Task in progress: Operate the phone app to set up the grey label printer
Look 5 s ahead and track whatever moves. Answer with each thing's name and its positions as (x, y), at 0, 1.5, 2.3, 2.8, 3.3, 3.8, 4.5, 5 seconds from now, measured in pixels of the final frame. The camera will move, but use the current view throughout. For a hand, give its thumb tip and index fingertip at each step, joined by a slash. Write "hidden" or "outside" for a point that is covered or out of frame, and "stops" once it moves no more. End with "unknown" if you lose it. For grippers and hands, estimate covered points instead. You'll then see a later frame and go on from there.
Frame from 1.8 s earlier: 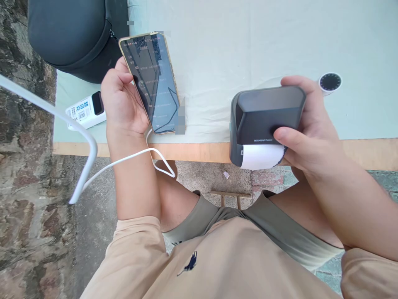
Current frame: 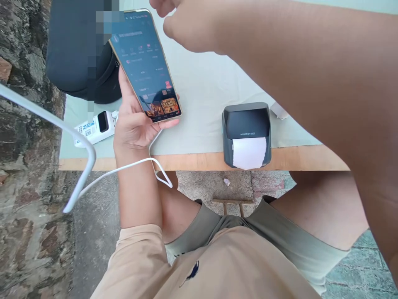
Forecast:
smartphone in yellowish case: (145, 66) (157, 74) (162, 79) (121, 65) (141, 72) (147, 77) (134, 69) (135, 70)
left hand: (152, 125)/(128, 58) (159, 127)/(142, 63) (158, 120)/(160, 72) (122, 96)/(116, 50) (128, 93)/(134, 49) (142, 99)/(147, 61) (124, 87)/(131, 61) (119, 83)/(134, 72)
right hand: (175, 30)/(154, 13) (172, 40)/(157, 40) (167, 40)/(173, 42) (129, 85)/(141, 81) (140, 53)/(143, 60) (133, 33)/(146, 38) (130, 87)/(142, 79) unknown

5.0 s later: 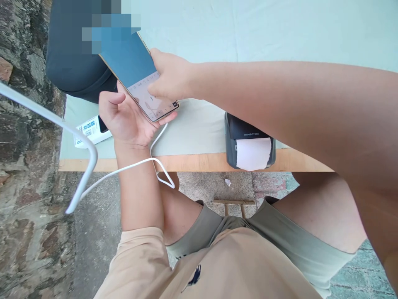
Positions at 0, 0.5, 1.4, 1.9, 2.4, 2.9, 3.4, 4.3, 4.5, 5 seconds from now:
smartphone in yellowish case: (136, 70) (135, 69) (134, 74) (89, 88) (135, 96) (135, 96) (136, 96) (138, 96) (139, 96) (141, 96)
left hand: (120, 83)/(135, 72) (121, 80)/(133, 58) (103, 78)/(120, 50) (47, 70)/(91, 79) (110, 77)/(130, 81) (112, 79)/(129, 82) (116, 76)/(128, 92) (98, 67)/(136, 84) (106, 73)/(135, 86) (137, 105)/(134, 87)

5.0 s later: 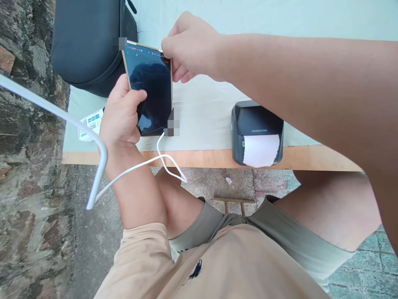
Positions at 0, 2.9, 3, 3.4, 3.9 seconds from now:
smartphone in yellowish case: (149, 88) (135, 70) (134, 70) (135, 70) (137, 70)
left hand: (145, 97)/(142, 79) (114, 74)/(115, 91) (112, 73)/(114, 89) (110, 72)/(115, 89) (117, 72)/(117, 90)

